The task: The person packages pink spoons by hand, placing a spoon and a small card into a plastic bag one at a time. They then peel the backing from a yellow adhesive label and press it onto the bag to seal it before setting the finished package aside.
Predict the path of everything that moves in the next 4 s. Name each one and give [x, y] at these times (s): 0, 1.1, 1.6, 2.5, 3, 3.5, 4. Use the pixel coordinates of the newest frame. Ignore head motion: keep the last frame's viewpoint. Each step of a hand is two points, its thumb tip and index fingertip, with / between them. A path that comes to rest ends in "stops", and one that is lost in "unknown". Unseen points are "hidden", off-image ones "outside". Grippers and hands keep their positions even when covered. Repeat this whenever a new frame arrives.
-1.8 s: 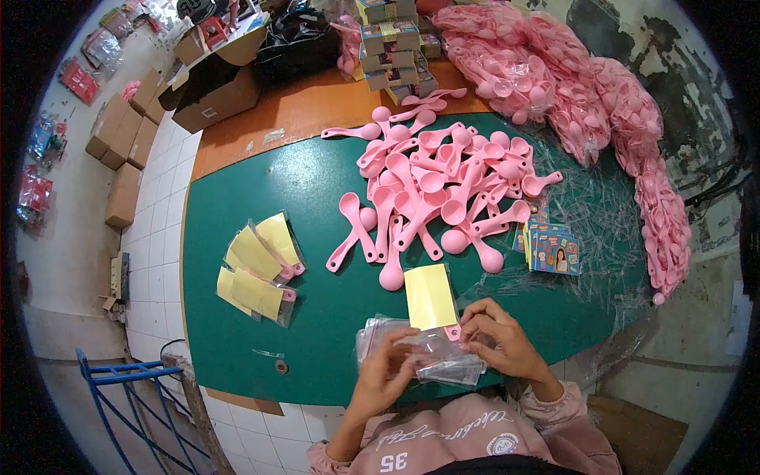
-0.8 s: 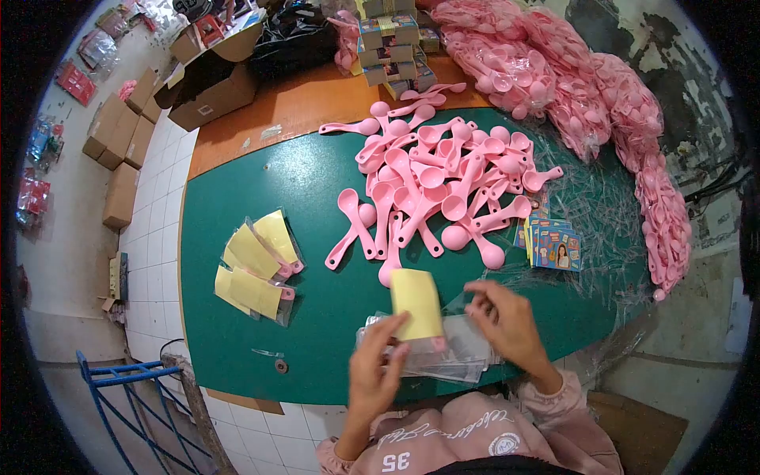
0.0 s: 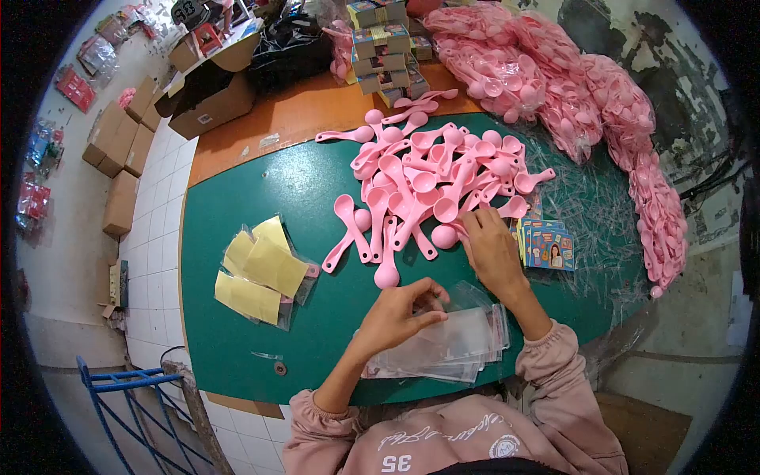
pink plastic spoon: [468, 237] [453, 284] [408, 308] [417, 324] [417, 336] [423, 344] [458, 316]
clear plastic bag: [433, 332] [416, 319] [414, 317] [423, 319] [426, 327] [435, 330] [463, 306]
printed card with yellow back: [551, 249] [551, 249] [551, 249] [526, 254] [485, 299] [459, 314] [450, 298]
left hand: [442, 315]/[441, 304] [434, 288]/[442, 286] [416, 269]/[430, 280] [431, 281]/[445, 284] [443, 301]/[451, 301] [448, 316]/[444, 272] [423, 323]/[429, 273]
right hand: [467, 238]/[465, 220] [471, 259]/[467, 240] [439, 311]/[440, 282] [549, 255]/[551, 234] [509, 286]/[506, 274] [464, 320]/[472, 303] [478, 297]/[484, 286]

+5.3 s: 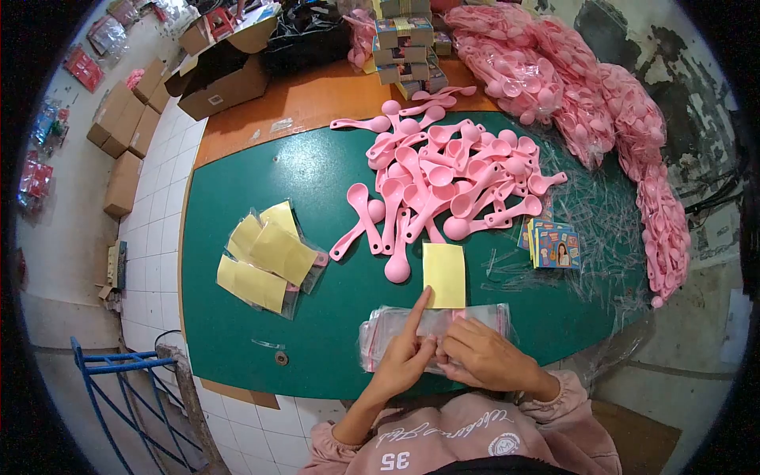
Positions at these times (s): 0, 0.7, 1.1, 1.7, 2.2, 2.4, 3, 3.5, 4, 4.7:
pink plastic spoon: [457, 313] [466, 310] [473, 324] [468, 329] [468, 331] [439, 325] [334, 256] stops
clear plastic bag: [444, 292] [451, 288] [456, 297] [449, 300] [449, 301] [421, 292] [312, 235] stops
printed card with yellow back: [444, 275] [451, 273] [454, 286] [448, 291] [449, 293] [420, 285] [310, 226] stops
pink plastic spoon: [514, 211] [514, 211] [514, 211] [514, 211] [514, 211] [514, 211] [515, 204] [500, 245] [490, 241] [464, 277]
clear plastic bag: hidden hidden hidden hidden hidden hidden [447, 327] [438, 310] stops
left hand: [430, 337]/[422, 293] [435, 338]/[456, 324] [443, 343]/[446, 331] [445, 337]/[434, 333] [443, 333]/[438, 315] [415, 332]/[407, 299] [466, 320]/[469, 304] [440, 283]/[441, 275] [442, 275]/[431, 258] [450, 278]/[455, 269]
right hand: [444, 369]/[447, 354] [472, 349]/[470, 319] [482, 338]/[484, 328] [479, 325]/[485, 319] [480, 330]/[475, 305] [498, 293]/[494, 269] [521, 196]/[515, 185] [534, 212]/[531, 206] [528, 218]/[528, 213] [483, 245]/[488, 230]

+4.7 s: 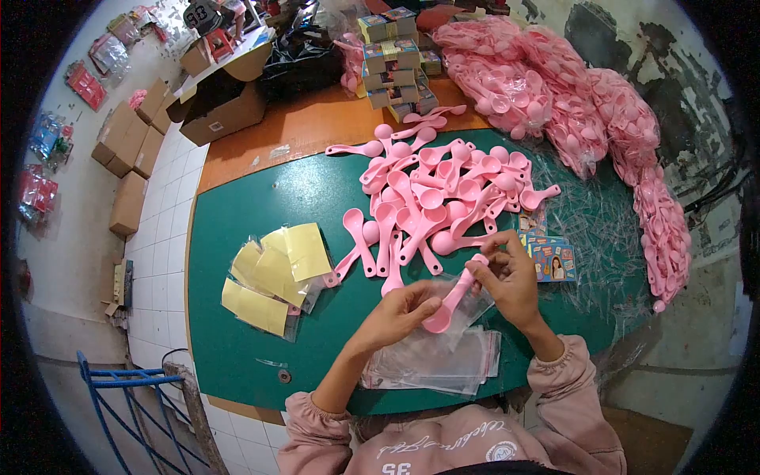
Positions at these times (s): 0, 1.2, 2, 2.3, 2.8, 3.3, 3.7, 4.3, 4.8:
pink plastic spoon: [455, 296] [429, 325] [433, 337] [433, 344] [463, 313] [455, 324] [452, 327] [445, 329] [459, 336]
clear plastic bag: [427, 325] [436, 321] [439, 329] [441, 333] [469, 307] [441, 305] [440, 308] [432, 304] [442, 309]
printed card with yellow back: [553, 262] [512, 262] [476, 310] [463, 316] [457, 299] [436, 292] [436, 294] [430, 292] [440, 300]
left hand: [440, 298]/[447, 288] [442, 285]/[458, 291] [456, 312]/[464, 301] [439, 322]/[434, 274] [412, 310]/[404, 272] [434, 362]/[420, 323] [432, 357]/[422, 318] [425, 346]/[442, 343] [426, 356]/[426, 340]
right hand: [471, 265]/[476, 250] [532, 260]/[537, 247] [485, 308]/[484, 292] [464, 321]/[474, 307] [486, 305]/[485, 297] [451, 375]/[454, 358] [440, 373]/[444, 362] [587, 250]/[595, 223] [466, 349]/[470, 339]

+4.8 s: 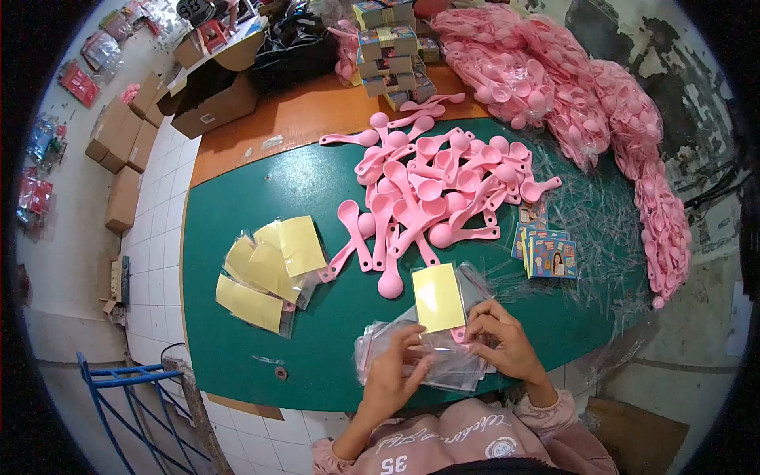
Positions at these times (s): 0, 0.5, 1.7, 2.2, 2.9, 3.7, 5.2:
pink plastic spoon: [458, 334] [464, 337] [199, 216] hidden hidden hidden hidden
clear plastic bag: [441, 305] [442, 311] [190, 226] stops
printed card with yellow back: [438, 297] [438, 305] [188, 230] stops
pink plastic spoon: [471, 234] [471, 234] [492, 229] [490, 270] [475, 264] [419, 325] [450, 318]
clear plastic bag: hidden hidden [442, 324] [428, 315] [427, 317] [425, 324] [460, 306]
printed card with yellow back: [555, 258] [555, 258] [555, 258] [555, 258] [555, 258] [545, 254] [463, 296]
left hand: [424, 353]/[424, 337] [436, 349]/[425, 346] [447, 304]/[446, 287] [423, 291]/[417, 282] [428, 286]/[425, 262] [430, 282]/[453, 287] [421, 326]/[428, 270]
right hand: [465, 346]/[469, 336] [469, 328]/[473, 326] [512, 222]/[514, 212] [492, 249]/[496, 233] [501, 244]/[514, 227] [534, 261]/[529, 243] [494, 301]/[487, 281]

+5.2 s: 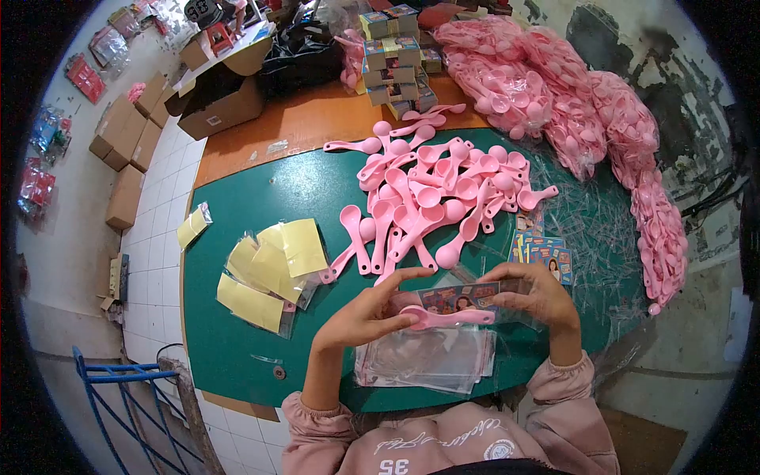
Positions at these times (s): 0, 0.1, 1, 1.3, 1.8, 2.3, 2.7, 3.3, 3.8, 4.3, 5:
pink plastic spoon: [446, 318] [450, 323] hidden hidden [441, 333] [448, 345] [444, 344] [444, 343] [444, 343] [449, 338] [452, 350]
clear plastic bag: [457, 308] [460, 311] [424, 334] [422, 315] [420, 317] [425, 325] [423, 325] [420, 325] [421, 325] [427, 318] [430, 324]
printed card with yellow back: [460, 297] [462, 303] [422, 322] [421, 300] [419, 302] [422, 312] [421, 312] [418, 313] [419, 312] [424, 306] [427, 316]
left hand: [419, 326]/[427, 272] [423, 329]/[430, 274] [424, 373]/[397, 326] [417, 363]/[393, 324] [409, 374]/[397, 337] [427, 361]/[429, 330] [421, 362]/[431, 340] [417, 371]/[418, 342] [423, 363]/[418, 330] [421, 355]/[439, 350] [418, 371]/[422, 354]
right hand: [490, 303]/[483, 284] [489, 310]/[483, 296] [454, 392]/[442, 370] [442, 359]/[437, 335] [427, 386]/[427, 368] [474, 394]/[472, 379] [458, 373]/[459, 357] [439, 381]/[435, 364] [434, 391]/[435, 381] [616, 244]/[618, 225] [462, 363]/[464, 352]

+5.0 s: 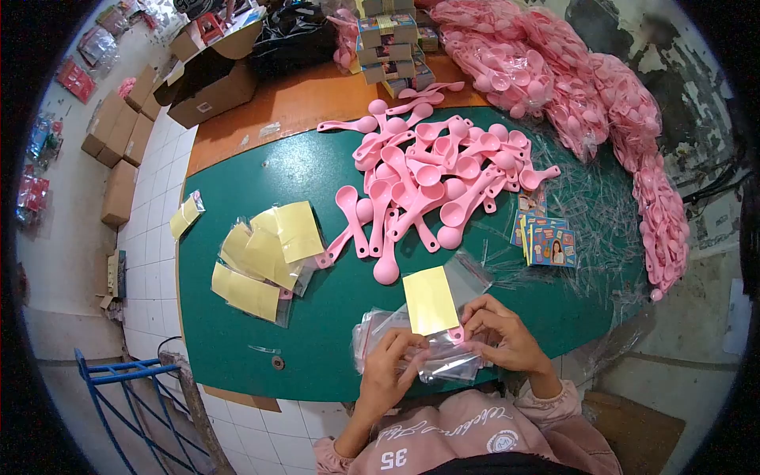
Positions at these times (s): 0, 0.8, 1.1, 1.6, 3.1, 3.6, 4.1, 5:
pink plastic spoon: [456, 335] [454, 335] [341, 288] hidden hidden hidden hidden hidden
clear plastic bag: [433, 309] [429, 307] [311, 268] [219, 184] stops
printed card with yellow back: [430, 300] [427, 300] [304, 263] [216, 186] stops
pink plastic spoon: [469, 197] [469, 197] [469, 197] [475, 205] [465, 267] [428, 312] [429, 314] [432, 327]
printed card with yellow back: [553, 247] [553, 247] [553, 247] [553, 247] [553, 247] [553, 247] [576, 245] [487, 288]
left hand: [420, 358]/[424, 340] [422, 346]/[415, 341] [311, 314]/[290, 284] [446, 286]/[443, 263] [443, 281]/[441, 257] [438, 273]/[451, 280] [433, 266]/[453, 270] [452, 293]/[459, 302]
right hand: [467, 349]/[468, 337] [460, 328]/[460, 320] [483, 227]/[473, 207] [493, 196]/[490, 183] [479, 240]/[487, 225] [480, 313]/[462, 285] [593, 243]/[599, 236] [504, 272]/[511, 257]

